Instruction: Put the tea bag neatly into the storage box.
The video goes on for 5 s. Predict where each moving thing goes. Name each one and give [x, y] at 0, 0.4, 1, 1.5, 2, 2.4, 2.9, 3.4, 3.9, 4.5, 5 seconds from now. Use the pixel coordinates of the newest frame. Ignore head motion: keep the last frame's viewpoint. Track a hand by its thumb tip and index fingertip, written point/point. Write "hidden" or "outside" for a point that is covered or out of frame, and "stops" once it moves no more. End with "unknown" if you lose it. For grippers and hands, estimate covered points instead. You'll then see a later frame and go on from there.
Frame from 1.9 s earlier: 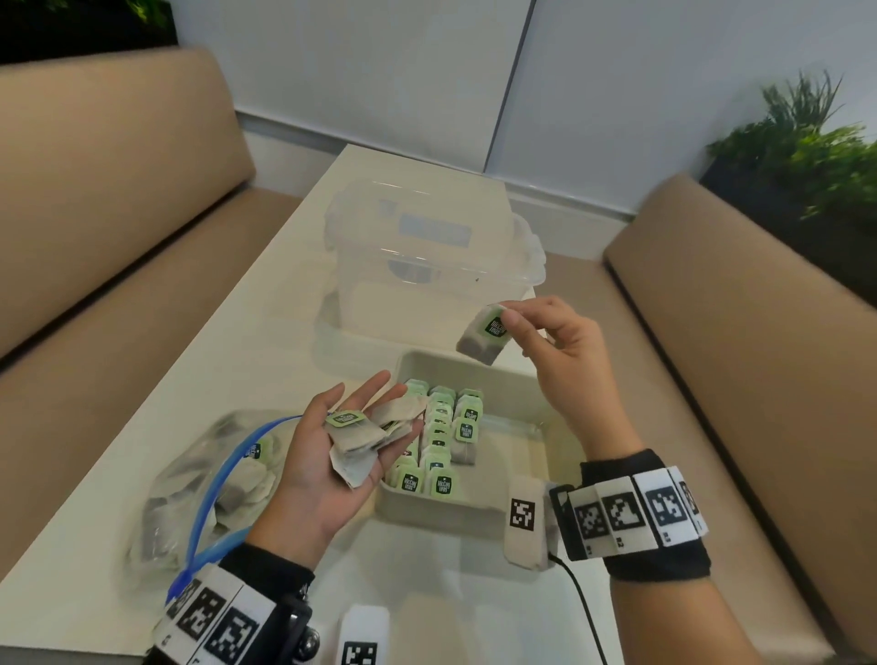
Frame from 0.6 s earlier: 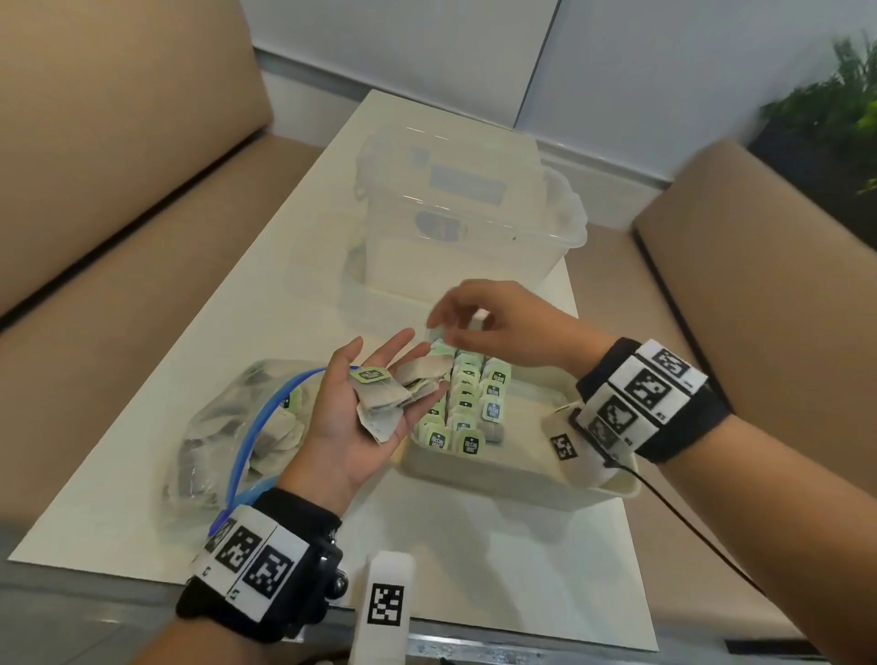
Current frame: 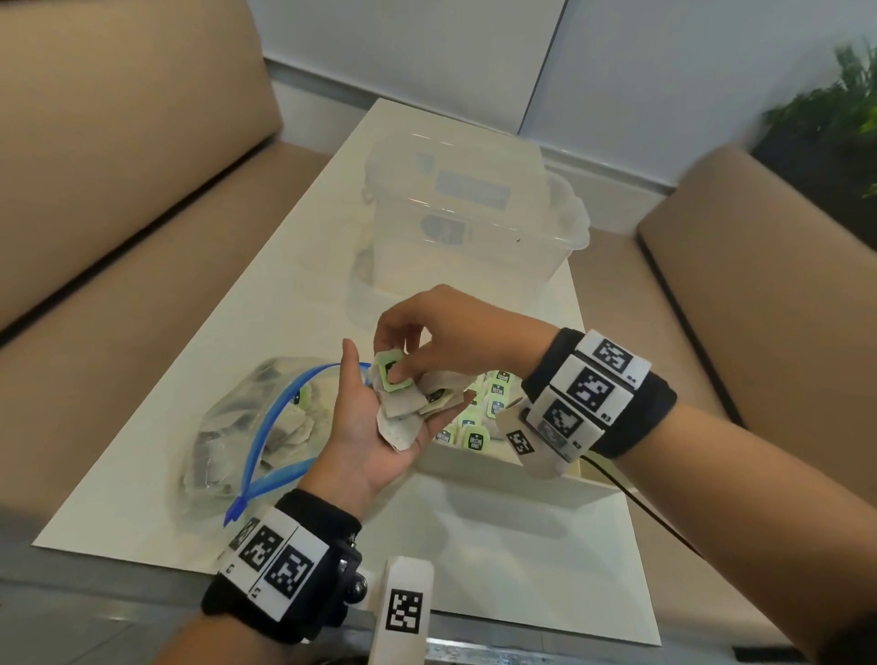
green-tagged tea bag: [396, 383] [479, 278] [550, 331] [503, 431] [497, 421] [497, 421] [497, 421] [497, 421] [497, 421] hidden hidden
green-tagged tea bag: hidden hidden hidden hidden hidden [443, 369] [416, 343] [477, 342] [525, 418] [496, 426] [498, 432]
green-tagged tea bag: [399, 429] [387, 419] [388, 421] [369, 419] [373, 414] [392, 409] [396, 410] [397, 411] [377, 407] [374, 407] [385, 348]
small bunch of tea bags: [423, 400] [420, 396] [420, 402] [400, 397] [402, 390] [412, 397] [420, 394] [421, 394] [403, 388] [399, 388] [406, 318]
left hand: [356, 336]/[426, 336] [349, 335]/[436, 348] [358, 337]/[437, 351] [340, 339]/[413, 346] [345, 336]/[412, 338] [362, 334]/[423, 336] [393, 338]/[433, 342] [397, 342]/[435, 339] [388, 343]/[420, 338] [359, 341]/[406, 333] [348, 309]/[392, 283]
right hand: [387, 373]/[380, 355] [484, 267]/[483, 256] [534, 319]/[531, 314] [512, 416]/[509, 411] [469, 342]/[473, 342] [424, 396]/[408, 382] [422, 327]/[418, 329] [479, 345]/[460, 321] [521, 416]/[517, 395] [494, 407]/[502, 382] [386, 376]/[393, 358]

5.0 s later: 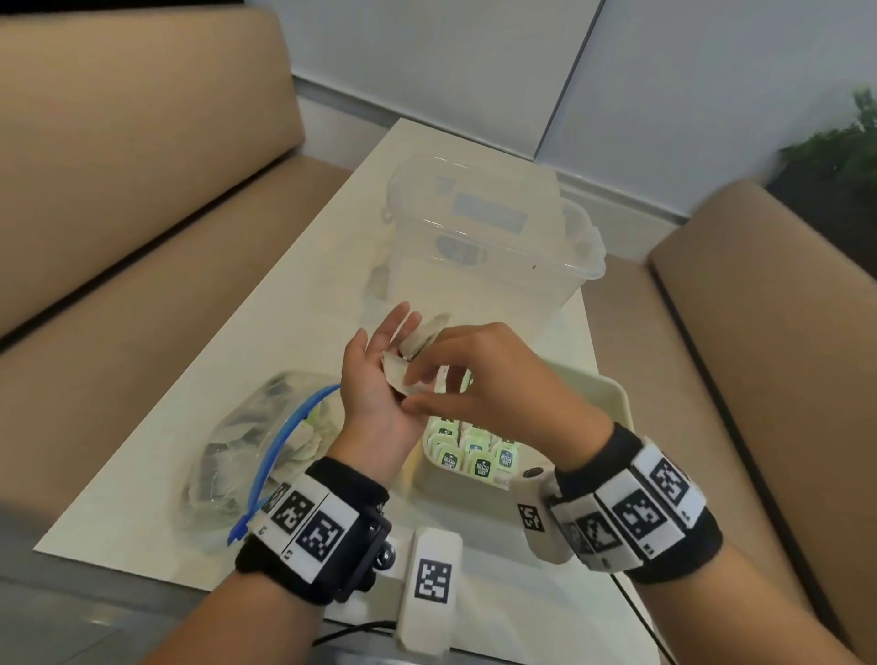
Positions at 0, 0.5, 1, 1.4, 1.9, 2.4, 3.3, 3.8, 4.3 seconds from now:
green-tagged tea bag: [399, 372] [474, 355] [512, 402] [520, 474] [506, 469] [514, 479] [514, 479] hidden hidden
green-tagged tea bag: hidden hidden hidden hidden hidden [465, 385] [534, 429] [519, 476] [512, 474]
small bunch of tea bags: [421, 341] [418, 363] [427, 387] [428, 393] [436, 393] [433, 395] hidden hidden hidden
left hand: [364, 330]/[409, 306] [407, 355]/[407, 323] [420, 380]/[411, 355] [422, 384]/[416, 354] [433, 392]/[442, 356] [439, 379]/[444, 358] [409, 363]/[425, 362] [393, 364]/[413, 364] [400, 365]/[420, 364]
right hand: [400, 402]/[407, 384] [498, 334]/[487, 323] [530, 381]/[518, 380] [526, 466]/[518, 460] [517, 458]/[519, 451] [474, 393]/[440, 379] [525, 411]/[518, 405] [518, 473]/[511, 468] [567, 467]/[532, 480]

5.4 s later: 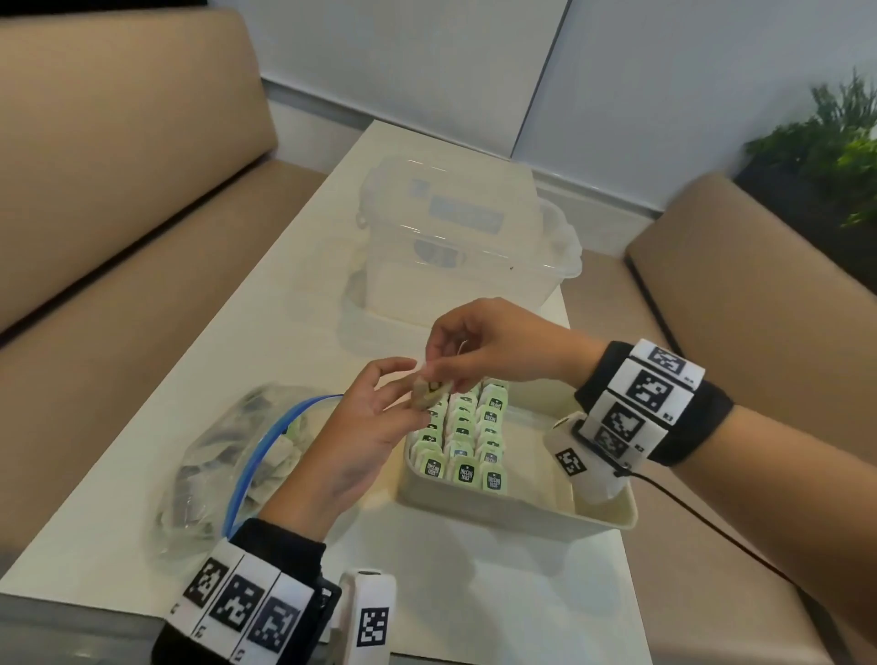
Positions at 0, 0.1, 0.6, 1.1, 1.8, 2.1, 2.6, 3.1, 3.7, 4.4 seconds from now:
green-tagged tea bag: [429, 391] [446, 381] [501, 426] [509, 468] [496, 479] [493, 497] stops
clear bag with blue zipper: [236, 463] [236, 463] [236, 463] [236, 463] [236, 463] [236, 463] [253, 470] [249, 472] [245, 476] [241, 463]
left hand: [429, 414]/[422, 366] [433, 421]/[423, 365] [402, 400]/[409, 376] [398, 406]/[410, 378] [396, 398]/[410, 375] [304, 343]/[312, 307] [273, 549]/[212, 425] [238, 527]/[197, 429] [166, 513]/[203, 435] [157, 486]/[188, 413]
right hand: [422, 369]/[430, 367] [444, 378]/[439, 365] [498, 423]/[495, 411] [517, 468]/[504, 453] [497, 492]/[498, 464] [434, 412]/[434, 420] [246, 482]/[260, 467] [210, 500]/[215, 482] [195, 515]/[206, 480] [215, 470]/[217, 466]

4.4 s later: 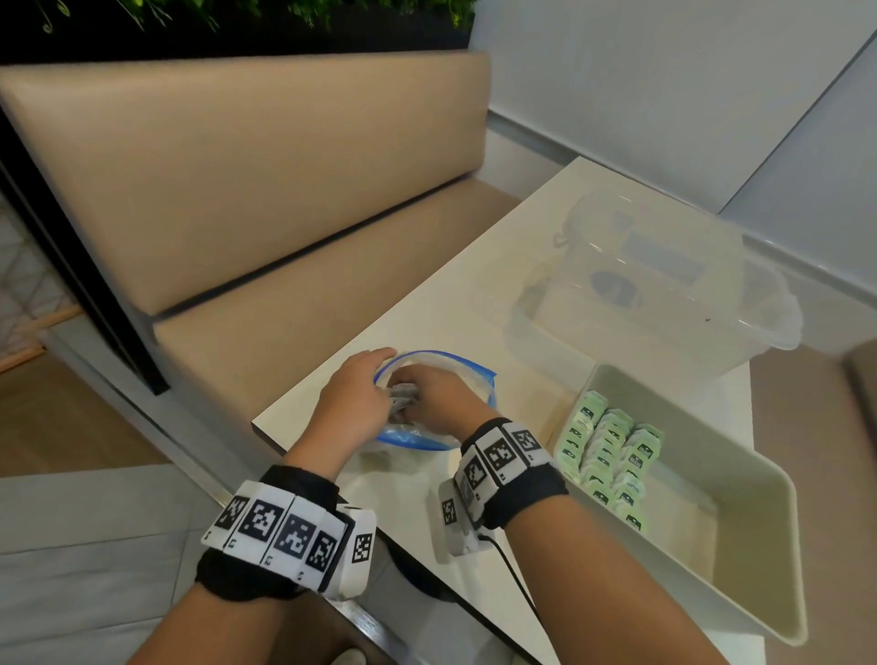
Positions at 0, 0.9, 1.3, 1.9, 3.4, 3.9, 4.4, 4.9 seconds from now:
clear bag with blue zipper: [425, 402] [447, 393] [425, 385] stops
large bunch of tea bags: [401, 399] [507, 335] [533, 322] [512, 335] [508, 381] [505, 381] [501, 373] [504, 369]
green-tagged tea bag: hidden hidden hidden hidden [606, 381] [657, 361] [748, 378] [693, 494]
left hand: [369, 393]/[399, 350] [439, 377]/[412, 345] [514, 299]/[460, 263] [507, 307]/[538, 309] [518, 348]/[534, 341] [505, 340]/[533, 336] [502, 335]/[532, 329] [514, 335]/[533, 329]
right hand: [400, 401]/[399, 400] [504, 324]/[505, 314] [514, 310]/[512, 298] [500, 335]/[515, 289] [613, 388]/[605, 386] [654, 359]/[656, 326] [745, 382]/[770, 371] [724, 484]/[693, 486]

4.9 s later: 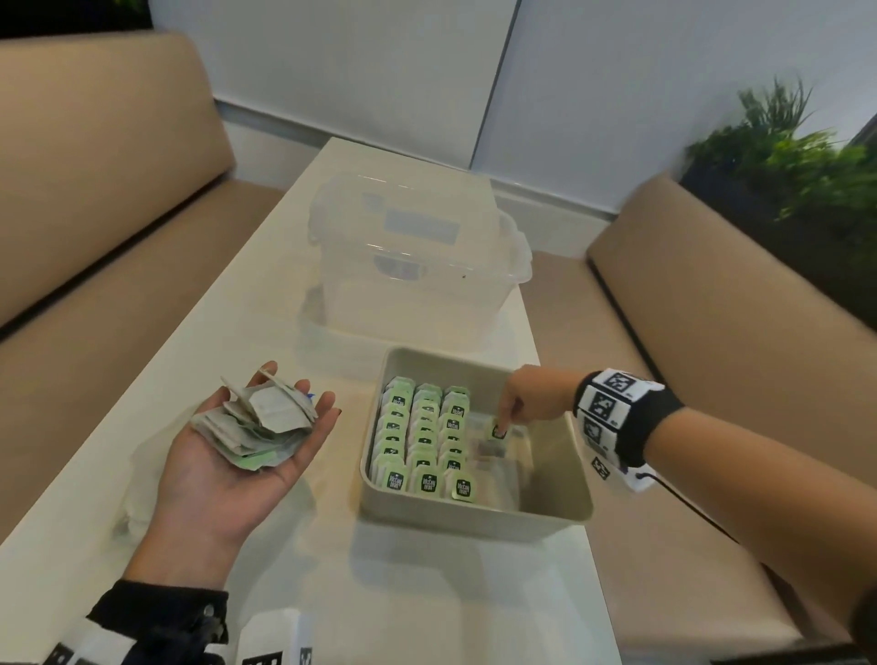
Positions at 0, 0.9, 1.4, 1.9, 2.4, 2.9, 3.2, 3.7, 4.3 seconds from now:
large bunch of tea bags: [256, 421] [301, 418] [329, 422] [338, 426] [314, 422] [303, 421] [298, 419] [309, 419] [340, 419]
green-tagged tea bag: [495, 436] [477, 409] [477, 409] [477, 409] [477, 409] [477, 409] [477, 409] [477, 409] hidden
green-tagged tea bag: hidden hidden [337, 411] [343, 380] [458, 384] [476, 429] stops
left hand: [255, 378]/[274, 363] [292, 383]/[327, 359] [317, 378]/[343, 374] [308, 380]/[345, 377] [291, 377]/[325, 373] [280, 387]/[319, 366] [277, 383]/[314, 364] [284, 385]/[322, 366] [322, 370]/[357, 359]
right hand: [515, 415]/[496, 426] [481, 374]/[462, 371] [353, 429]/[367, 405] [397, 353]/[405, 333] [495, 366]/[484, 371] [512, 410]/[485, 421] [500, 411]/[485, 419] [529, 424]/[525, 433] [360, 419]/[367, 381]

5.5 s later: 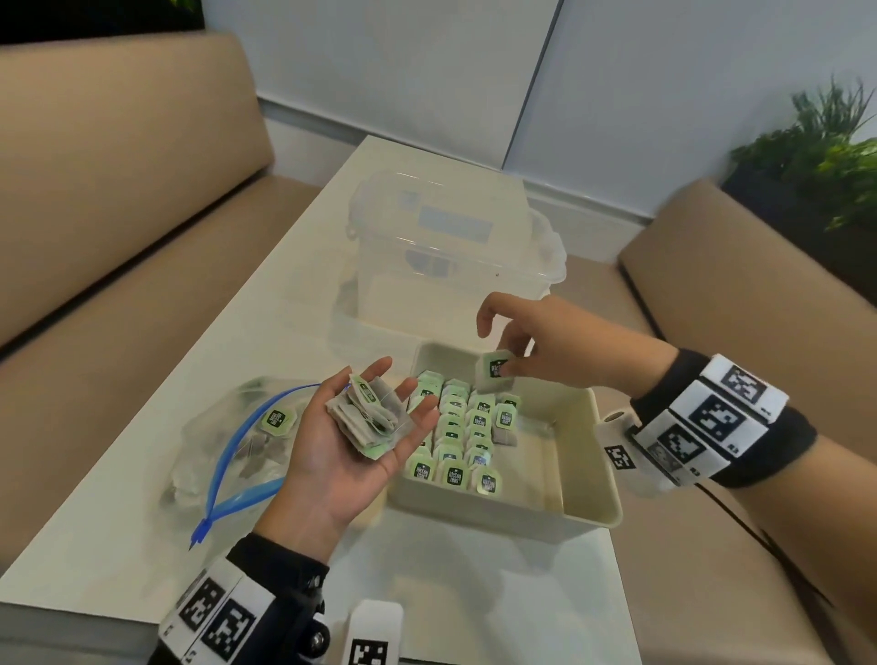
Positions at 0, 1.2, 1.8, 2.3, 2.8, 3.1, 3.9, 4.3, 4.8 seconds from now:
large bunch of tea bags: [370, 414] [358, 396] [392, 407] [393, 418] [386, 414] [371, 403] [371, 406] [385, 397] [380, 406]
green-tagged tea bag: [495, 372] [504, 424] [501, 421] [501, 421] [501, 421] [501, 421] hidden hidden hidden
green-tagged tea bag: [366, 394] [356, 378] [393, 389] [417, 384] [474, 367] [528, 425] [505, 438] hidden hidden
left hand: [357, 363]/[395, 358] [352, 353]/[383, 342] [381, 357]/[419, 359] [392, 365]/[443, 375] [386, 366]/[432, 366] [376, 364]/[417, 355] [376, 359]/[409, 353] [369, 350]/[410, 360] [379, 349]/[419, 349]
right hand: [499, 368]/[481, 336] [521, 409]/[519, 415] [420, 374]/[390, 349] [417, 379]/[416, 363] [487, 355]/[485, 352] [535, 409]/[526, 403] [494, 396]/[481, 386] [391, 420]/[374, 379] [400, 426]/[376, 390]

